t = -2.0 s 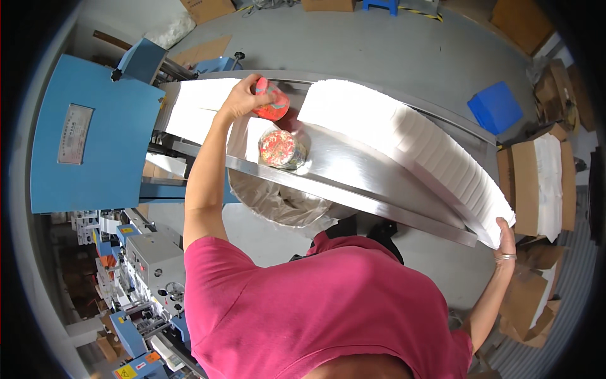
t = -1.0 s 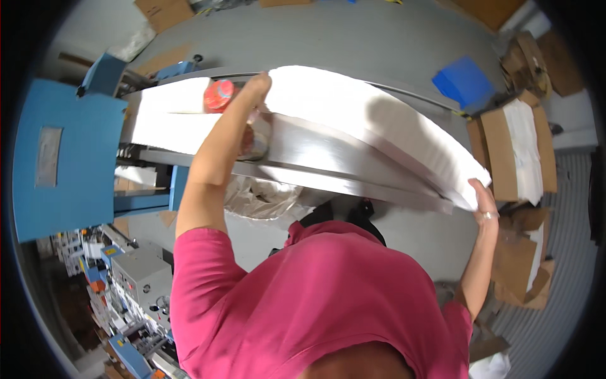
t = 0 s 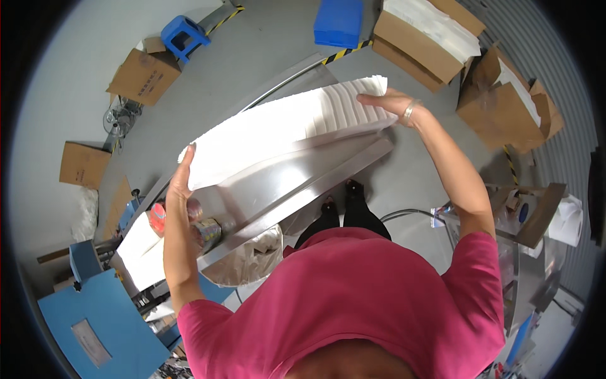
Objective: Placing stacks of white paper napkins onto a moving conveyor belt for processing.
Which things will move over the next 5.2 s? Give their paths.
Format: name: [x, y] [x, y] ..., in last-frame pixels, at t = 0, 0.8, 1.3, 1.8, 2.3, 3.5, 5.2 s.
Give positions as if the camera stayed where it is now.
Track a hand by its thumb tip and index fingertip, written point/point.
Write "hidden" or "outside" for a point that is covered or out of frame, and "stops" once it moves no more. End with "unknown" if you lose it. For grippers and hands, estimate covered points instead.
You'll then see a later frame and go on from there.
long row of white napkins: [284, 128] [365, 114] [523, 271] [515, 322] [525, 298] [529, 285] [537, 305]
left hand: [187, 142]/[206, 141] [247, 122]/[239, 100] [511, 210]/[511, 175] [536, 283]/[539, 272] [538, 267]/[531, 250] [542, 262]/[529, 245] [525, 323]/[528, 317]
right hand: [358, 98]/[366, 93] [449, 142]/[472, 100] [516, 316]/[530, 308] [494, 357]/[493, 362] [518, 327]/[517, 323] [527, 309]/[526, 302] [524, 317]/[525, 309]

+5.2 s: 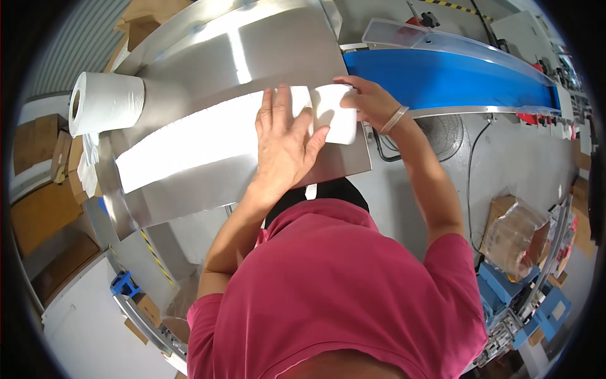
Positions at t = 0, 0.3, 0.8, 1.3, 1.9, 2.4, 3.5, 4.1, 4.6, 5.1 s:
long row of white napkins: [216, 138] [220, 134] [215, 135] [217, 135] [220, 134] [223, 135] [209, 138] [232, 127] [245, 130] [253, 127]
small white napkin stack: [335, 114] [366, 143] [392, 129] [425, 95] [566, 141] [566, 141] [566, 141] [566, 141] hidden hidden
left hand: [323, 129]/[313, 110] [300, 127]/[304, 112] [298, 130]/[303, 107] [293, 131]/[299, 113] [293, 134]/[298, 113] [287, 134]/[293, 115] [120, 169]/[124, 173] [166, 162]/[162, 149] [158, 160]/[164, 155] [150, 167]/[159, 159]
right hand: [339, 101]/[333, 85] [366, 129]/[363, 116] [343, 129]/[340, 97] [354, 86]/[349, 65] [440, 65]/[450, 64] [460, 71]/[462, 74] [305, 104]/[304, 100] [307, 105]/[335, 90] [347, 84]/[342, 90] [389, 80]/[377, 86]

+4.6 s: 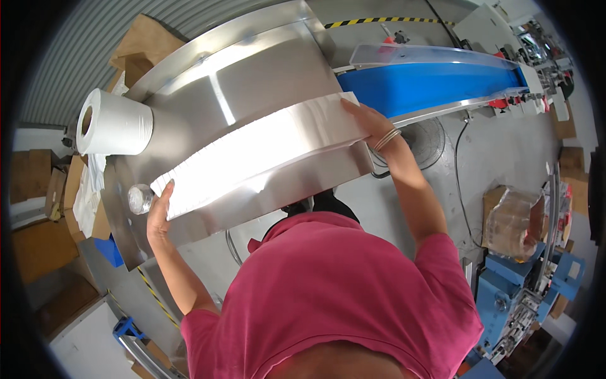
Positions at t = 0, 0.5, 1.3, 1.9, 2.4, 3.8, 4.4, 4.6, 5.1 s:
small white napkin stack: hidden [388, 83] [503, 64] [503, 64] [503, 64] hidden hidden hidden hidden
small white napkin stack: hidden hidden [358, 104] [417, 74] [417, 74] [417, 74] hidden hidden hidden
small white napkin stack: hidden hidden hidden [365, 96] [516, 74] [516, 74] [516, 74] [516, 74] hidden
small white napkin stack: hidden hidden hidden hidden hidden hidden [382, 81] [515, 75] [515, 75]
left hand: [170, 185]/[173, 183] [161, 193]/[168, 186] [164, 193]/[169, 186] [165, 193]/[170, 186] [167, 194]/[175, 186] [177, 184]/[184, 178] stops
right hand: [345, 100]/[339, 107] [376, 94]/[366, 102] [353, 108]/[349, 112] [342, 110]/[341, 111] [338, 106]/[335, 109] [336, 101]/[332, 109] [378, 91]/[360, 101] [333, 104]/[339, 113] [342, 118]/[349, 121]

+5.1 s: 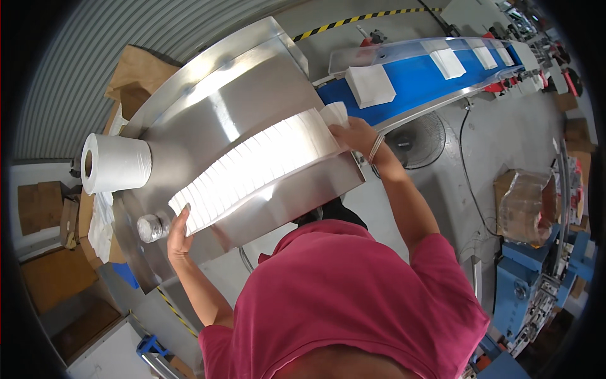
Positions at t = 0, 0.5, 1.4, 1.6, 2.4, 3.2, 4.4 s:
long row of white napkins: [251, 165] [251, 167] [251, 164] [256, 162] [257, 164] [252, 164] [263, 155]
small white napkin stack: [335, 116] [336, 109] [416, 71] [416, 71] [416, 71] [416, 71] hidden
small white napkin stack: hidden hidden [340, 108] [372, 81] stops
small white napkin stack: hidden hidden hidden hidden [362, 86] [438, 64] [438, 64]
small white napkin stack: hidden hidden hidden hidden hidden [323, 119] [435, 64]
left hand: [182, 209]/[189, 201] [182, 206]/[190, 200] [186, 203]/[192, 197] [188, 200]/[195, 193] [189, 199]/[196, 192] [190, 195]/[197, 190] [208, 185]/[212, 181]
right hand: [328, 131]/[337, 132] [340, 110]/[342, 113] [342, 106]/[340, 108] [320, 112]/[316, 121] [366, 95]/[352, 108] [322, 127]/[329, 122] [314, 113]/[311, 119]

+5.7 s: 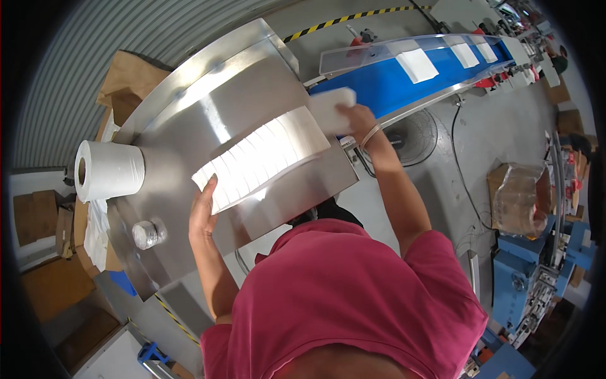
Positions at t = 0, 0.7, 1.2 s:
long row of white napkins: [261, 156] [264, 154] [271, 149]
small white napkin stack: [331, 110] [416, 66] [416, 66]
small white napkin stack: hidden [325, 116] [368, 79]
left hand: [212, 179]/[214, 176] [219, 173]/[224, 171] [229, 168]/[231, 166]
right hand: [337, 108]/[338, 108] [323, 122]/[329, 114] [307, 112]/[308, 117]

